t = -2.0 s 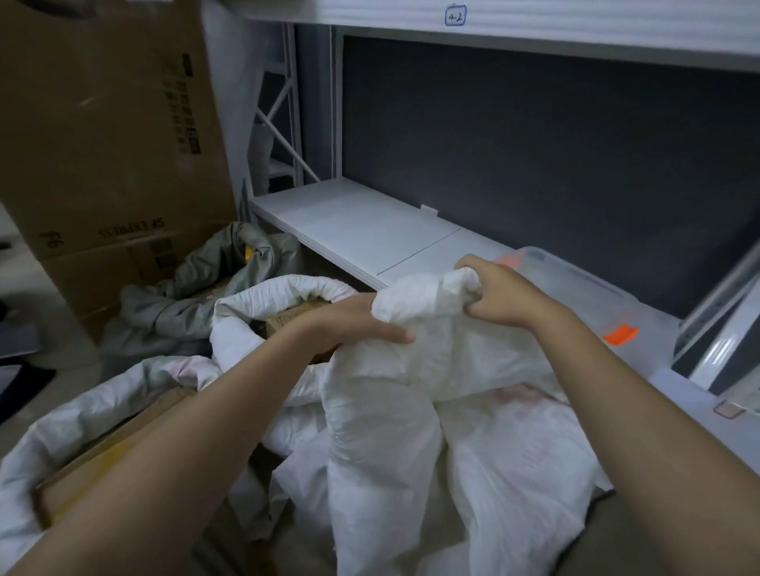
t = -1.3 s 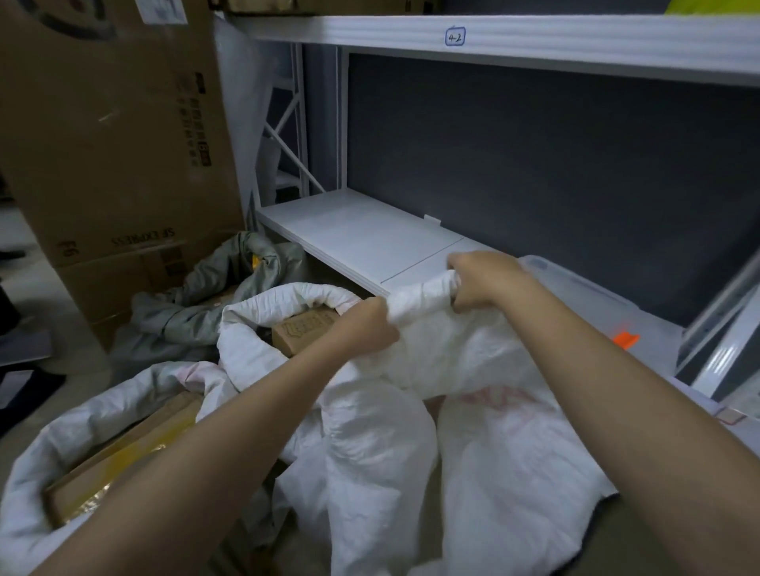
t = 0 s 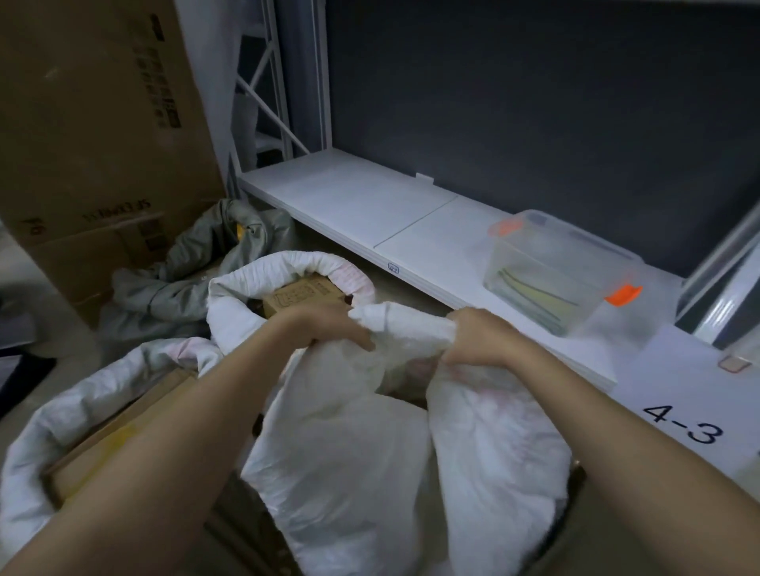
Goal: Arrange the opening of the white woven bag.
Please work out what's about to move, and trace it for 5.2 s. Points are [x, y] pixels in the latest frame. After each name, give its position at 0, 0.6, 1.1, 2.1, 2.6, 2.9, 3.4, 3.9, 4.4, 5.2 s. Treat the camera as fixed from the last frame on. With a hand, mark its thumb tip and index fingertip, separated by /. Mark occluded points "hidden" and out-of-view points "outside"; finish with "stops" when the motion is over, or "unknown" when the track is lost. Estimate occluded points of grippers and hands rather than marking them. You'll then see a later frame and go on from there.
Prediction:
white woven bag: [410, 445] [389, 471] [397, 464] [415, 391] [405, 390] [421, 401] [425, 403] [417, 405] [417, 414] [425, 432]
left hand: [382, 346]/[367, 327] [393, 362]/[409, 307] [412, 358]/[437, 293] [403, 274]/[398, 273] [458, 237]/[432, 254] [459, 285]/[437, 292] [482, 262]/[463, 277] [480, 250]/[469, 265] [427, 283]/[410, 291] [464, 358]/[446, 336]
right hand: [441, 368]/[446, 344] [400, 369]/[399, 357] [423, 369]/[426, 364] [436, 218]/[415, 216] [423, 294]/[416, 296] [462, 280]/[467, 247] [478, 245]/[464, 238] [439, 304]/[443, 297] [451, 272]/[450, 273] [466, 317]/[457, 312]

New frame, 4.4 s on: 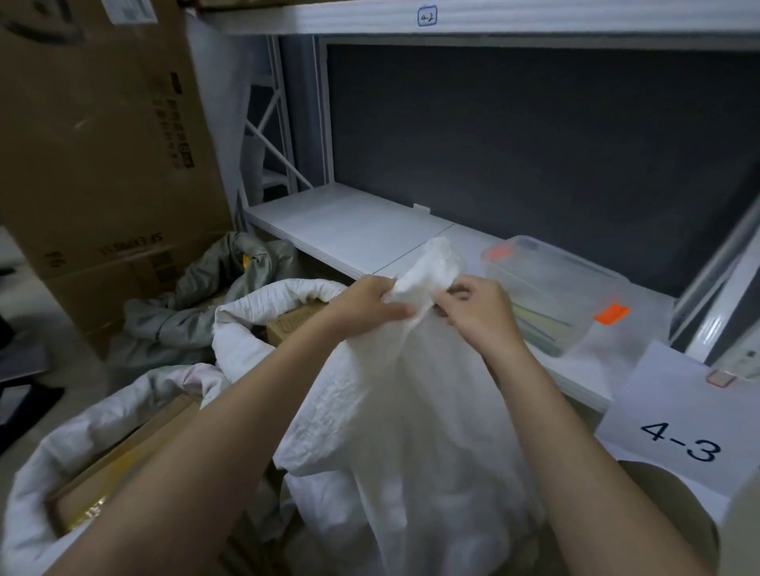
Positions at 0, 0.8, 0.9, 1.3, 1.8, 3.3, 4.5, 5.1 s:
white woven bag: [410, 428] [420, 448] [421, 455] [423, 470] [426, 472] [429, 504] [423, 458] [422, 455]
left hand: [416, 303]/[400, 310] [455, 375]/[438, 354] [466, 386]/[444, 386] [468, 359]/[479, 349] [453, 371]/[458, 359] [452, 404]/[454, 387] [475, 372]/[442, 344] [462, 340]/[456, 333]
right hand: [438, 292]/[438, 294] [456, 335]/[448, 331] [469, 347]/[455, 337] [460, 361]/[455, 364] [490, 402]/[495, 396] [465, 413]/[470, 401] [452, 324]/[449, 328] [420, 395]/[446, 394]

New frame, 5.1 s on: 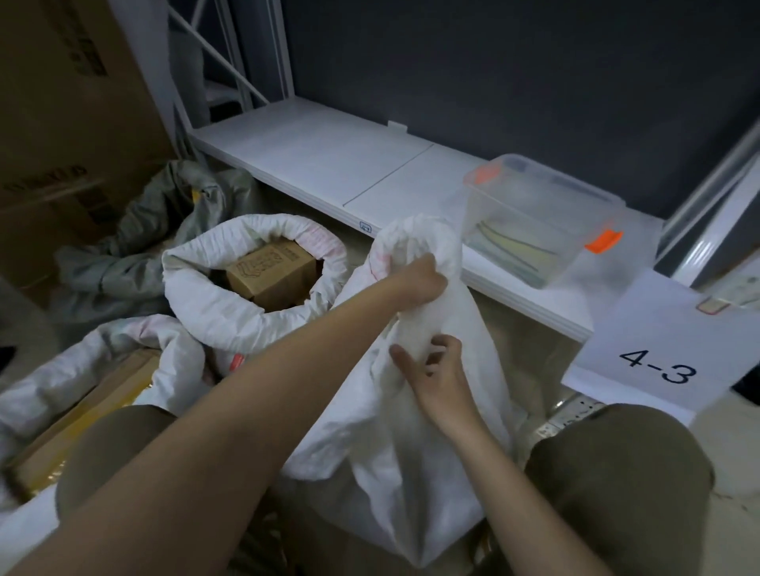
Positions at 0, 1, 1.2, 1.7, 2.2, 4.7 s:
white woven bag: [398, 404] [372, 394] [371, 391] [380, 401] [383, 405] [387, 421]
left hand: [441, 280]/[434, 272] [395, 287]/[400, 235] [387, 251]/[380, 240] [378, 274]/[389, 244] [393, 283]/[379, 248] [345, 294]/[357, 283]
right hand: [393, 346]/[423, 341] [405, 246]/[392, 237] [407, 244]/[396, 254] [422, 267]/[427, 265] [414, 276]/[401, 269] [393, 324]/[409, 279]

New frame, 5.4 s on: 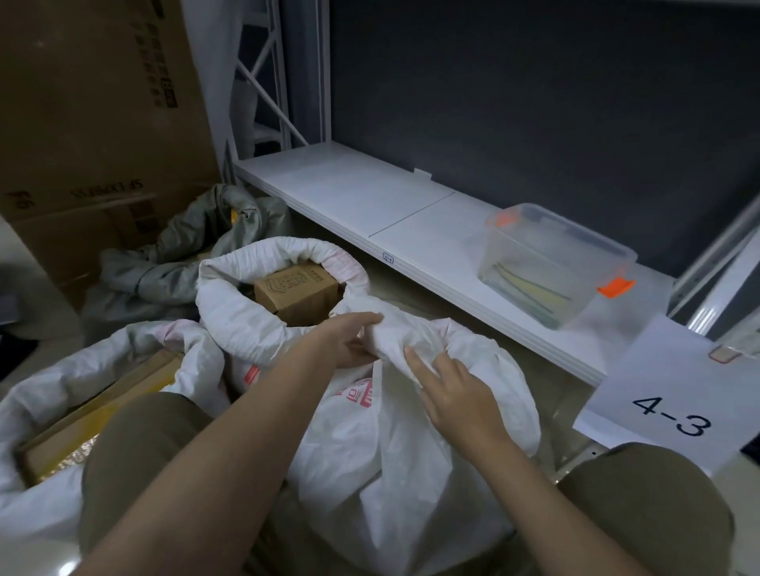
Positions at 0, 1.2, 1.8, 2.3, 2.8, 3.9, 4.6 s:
white woven bag: [410, 439] [414, 446] [419, 443] [422, 445] [425, 440] [425, 445] [414, 456]
left hand: [389, 318]/[370, 333] [411, 375]/[387, 329] [408, 377]/[383, 317] [422, 379]/[416, 323] [426, 366]/[416, 316] [431, 336]/[428, 321] [425, 360]/[424, 355]
right hand: [421, 397]/[413, 345] [394, 364]/[390, 341] [388, 354]/[392, 346] [408, 370]/[411, 357] [411, 352]/[410, 344] [440, 357]/[439, 346] [447, 380]/[464, 377]

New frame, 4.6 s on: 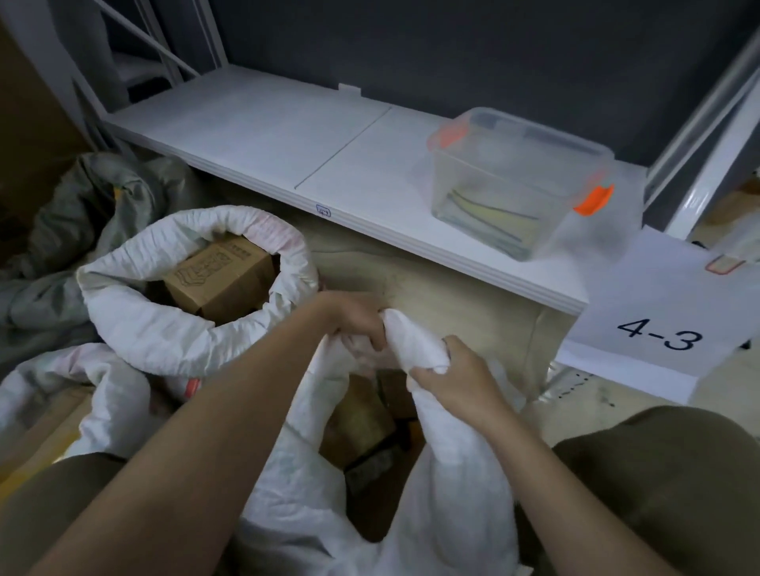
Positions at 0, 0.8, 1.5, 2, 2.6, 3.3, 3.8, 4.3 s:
white woven bag: [386, 463] [381, 437] [383, 390] [370, 406] [377, 401] [372, 402] stops
left hand: [380, 344]/[380, 334] [425, 315]/[438, 294] [428, 277]/[413, 261] [441, 346]/[427, 323] [400, 337]/[414, 324] [426, 384]/[444, 340] [407, 352]/[388, 353] [403, 358]/[422, 331]
right hand: [409, 366]/[430, 354] [414, 336]/[422, 336] [430, 211]/[408, 210] [438, 288]/[417, 292] [402, 365]/[393, 345] [421, 341]/[400, 346] [417, 368]/[410, 361] [398, 364]/[387, 349]

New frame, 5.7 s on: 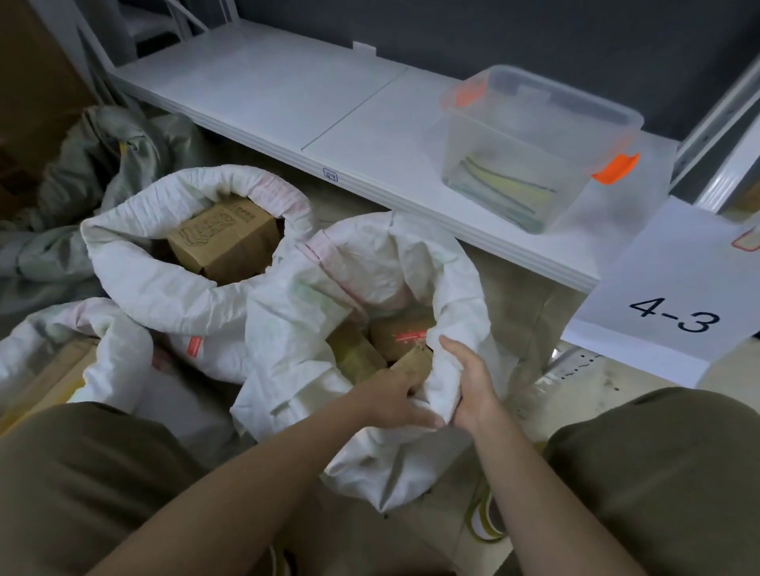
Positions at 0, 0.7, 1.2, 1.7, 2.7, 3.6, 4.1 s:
white woven bag: [374, 362] [385, 376] [398, 406] [396, 400] [403, 418] [409, 384] [399, 391]
left hand: [446, 416]/[424, 393] [451, 313]/[462, 314] [444, 313]/[456, 296] [443, 320]/[440, 319] [359, 352]/[347, 328] [316, 308]/[320, 309] [339, 316]/[311, 332]
right hand: [418, 336]/[400, 361] [449, 385]/[462, 381] [452, 362]/[477, 322] [442, 315]/[482, 267] [420, 313]/[430, 311] [412, 270]/[425, 266] [474, 373]/[506, 339]

